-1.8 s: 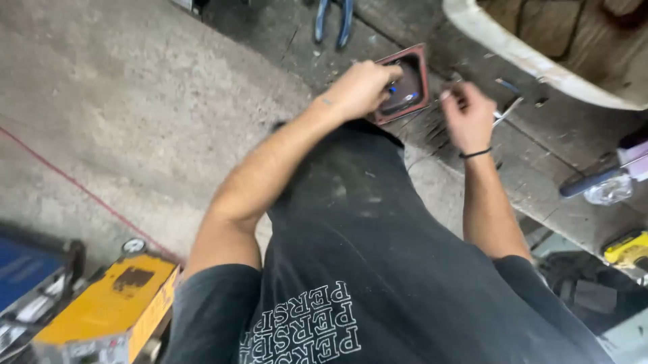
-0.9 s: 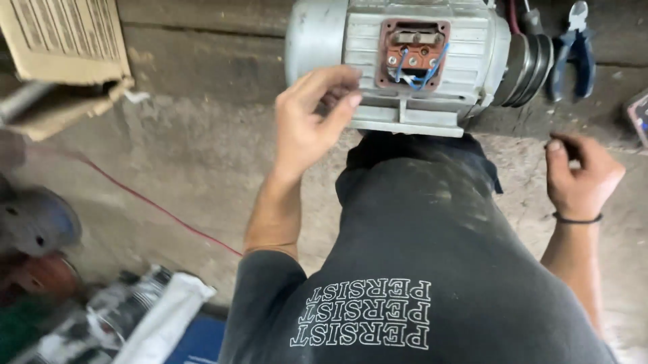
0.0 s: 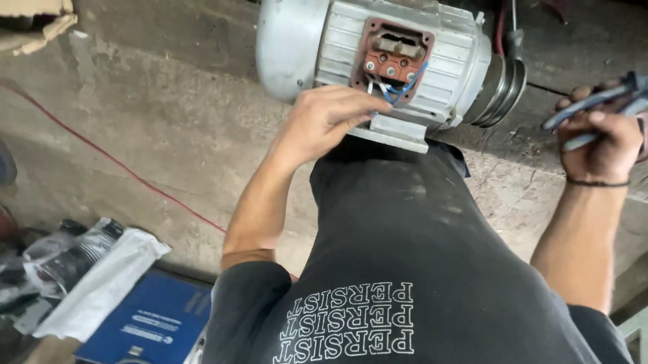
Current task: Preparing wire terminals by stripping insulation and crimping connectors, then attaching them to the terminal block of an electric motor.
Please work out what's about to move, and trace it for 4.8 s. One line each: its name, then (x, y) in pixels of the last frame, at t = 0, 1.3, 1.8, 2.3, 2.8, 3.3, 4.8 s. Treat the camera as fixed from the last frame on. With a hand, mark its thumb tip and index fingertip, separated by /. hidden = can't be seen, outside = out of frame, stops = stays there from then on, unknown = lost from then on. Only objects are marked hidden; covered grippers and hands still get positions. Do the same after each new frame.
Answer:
blue-handled cutting pliers: (605, 101) (400, 131) (400, 129) (406, 116) (403, 138) (510, 177) (489, 118)
white-sleeved motor wire with blue tip: (371, 89) (355, 78) (353, 76) (353, 73) (353, 70) (363, 93) (356, 79)
left hand: (372, 112)/(388, 108) (361, 116)/(371, 109) (360, 115)/(369, 106) (361, 106)/(372, 112) (360, 117)/(371, 117) (360, 132)/(378, 107) (371, 108)/(383, 108)
right hand: (593, 117)/(605, 88) (414, 131)/(419, 93) (415, 110)/(420, 102) (404, 85)/(421, 66) (410, 128)/(423, 112) (471, 167)/(501, 157) (407, 132)/(407, 130)

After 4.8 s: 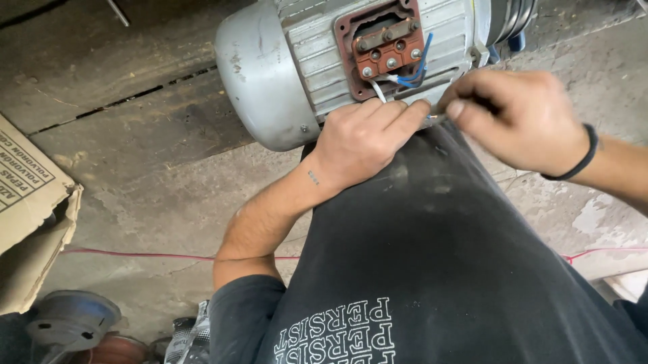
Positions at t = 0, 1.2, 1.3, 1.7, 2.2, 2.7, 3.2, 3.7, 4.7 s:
blue insulated ring terminal: hidden hidden hidden hidden hidden (549, 89) (441, 88) (437, 93) (431, 100)
left hand: (410, 110)/(423, 102) (410, 111)/(428, 98) (420, 113)/(433, 98) (410, 113)/(406, 95) (398, 117)/(387, 112) (422, 108)/(416, 102) (411, 109)/(416, 103) stops
right hand: (457, 106)/(453, 101) (437, 118)/(443, 106) (439, 105)/(431, 121) outside outside (514, 106)/(527, 76) (457, 80)/(465, 59) (454, 86)/(460, 68) (440, 105)/(451, 72)

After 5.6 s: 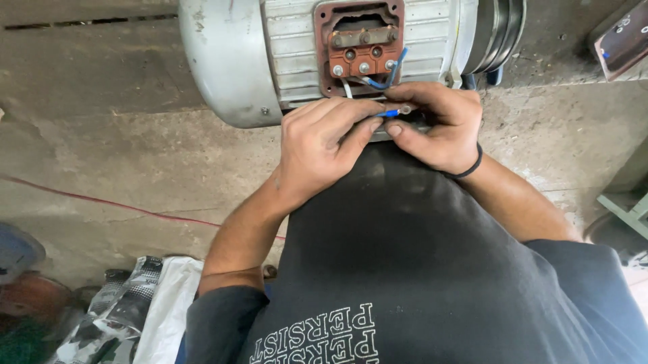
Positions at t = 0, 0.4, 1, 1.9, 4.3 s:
white-sleeved motor wire with blue tip: (348, 90) (360, 97) (356, 95) hidden hidden
left hand: (381, 117)/(384, 105) (360, 129)/(362, 103) (314, 123)/(321, 117) (502, 188)/(497, 171) (460, 259)/(460, 254)
right hand: (386, 124)/(391, 91) (479, 102)/(478, 93) (436, 148)/(434, 143) (508, 192)/(509, 182) (526, 186)/(520, 179)

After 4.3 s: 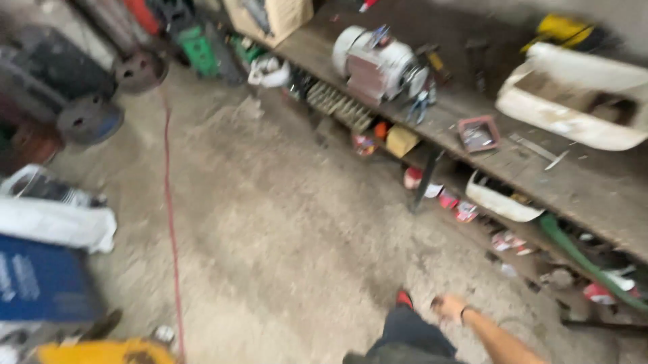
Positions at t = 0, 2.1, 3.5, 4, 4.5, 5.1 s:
red-handled crimping tool: hidden outside hidden (428, 6) (414, 54) (405, 79)
right hand: (432, 309)/(430, 307) outside unknown

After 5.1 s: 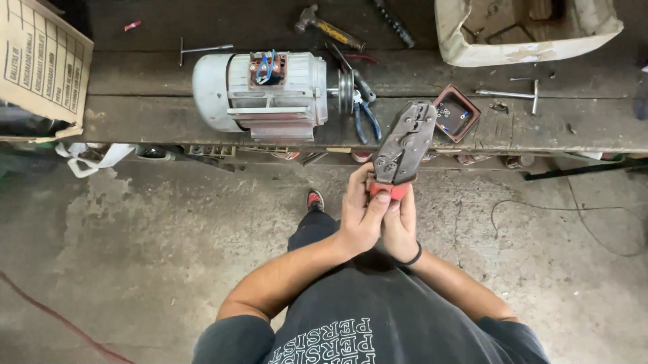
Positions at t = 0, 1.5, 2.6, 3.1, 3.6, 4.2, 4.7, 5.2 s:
red-handled crimping tool: (397, 167) (324, 139) (334, 145) (327, 186) (325, 167) (293, 157) stops
blue insulated ring terminal: hidden (261, 63) (256, 96) (256, 90) (259, 87) (256, 96) (259, 100) (259, 103)
white-sleeved motor wire with blue tip: hidden (249, 67) (252, 81) (253, 78) (254, 75) (252, 81) (254, 84) (255, 87)
left hand: (380, 193)/(373, 162) (247, 69)/(251, 64) (251, 93)/(259, 94) (249, 89)/(262, 91) (252, 85)/(262, 89) (250, 93)/(257, 97) (252, 97)/(258, 99) (253, 100)/(259, 101)
right hand: (396, 200)/(403, 168) (295, 148)/(309, 132) (304, 142)/(312, 146) (286, 198)/(310, 163) (282, 182)/(308, 149) (278, 167)/(308, 134) (277, 164)/(306, 133) (286, 168)/(310, 132)

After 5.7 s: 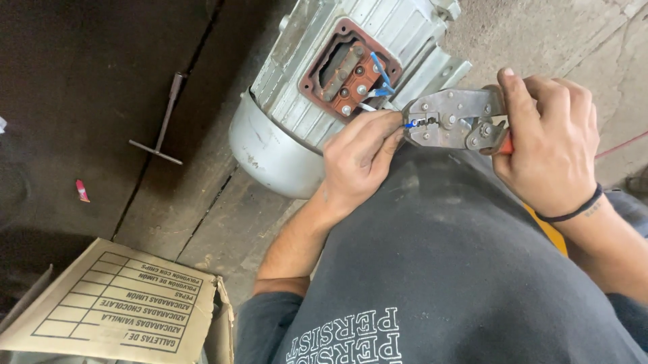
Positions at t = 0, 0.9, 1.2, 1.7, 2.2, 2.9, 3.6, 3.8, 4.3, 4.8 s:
red-handled crimping tool: (488, 121) (492, 116) (489, 116) (492, 119) (491, 110) (515, 66) (636, 132) (579, 110) (560, 92) (504, 91)
blue insulated ring terminal: (411, 124) (412, 124) (410, 122) (409, 129) (405, 139) (442, 110) (444, 125) (445, 130) (448, 142) (426, 129)
white-sleeved motor wire with blue tip: (368, 107) (364, 108) (364, 109) (364, 108) (372, 107) (380, 107) (404, 133) (412, 140) (432, 161) (399, 126)
left hand: (399, 129)/(401, 121) (399, 132)/(399, 123) (406, 139)/(397, 122) (422, 154)/(392, 99) (418, 158)/(398, 111) (421, 142)/(405, 106) outside (597, 124)/(592, 102) (610, 176)/(543, 109) (417, 132)/(417, 120)
right hand: (510, 135)/(510, 72) (504, 111)/(505, 83) (500, 103)/(506, 92) (492, 106)/(506, 84) (515, 84)/(550, 88) (525, 108)/(550, 44) (631, 126)/(571, 109) (608, 135)/(598, 53) (561, 108)/(568, 54) (513, 116)/(508, 56)

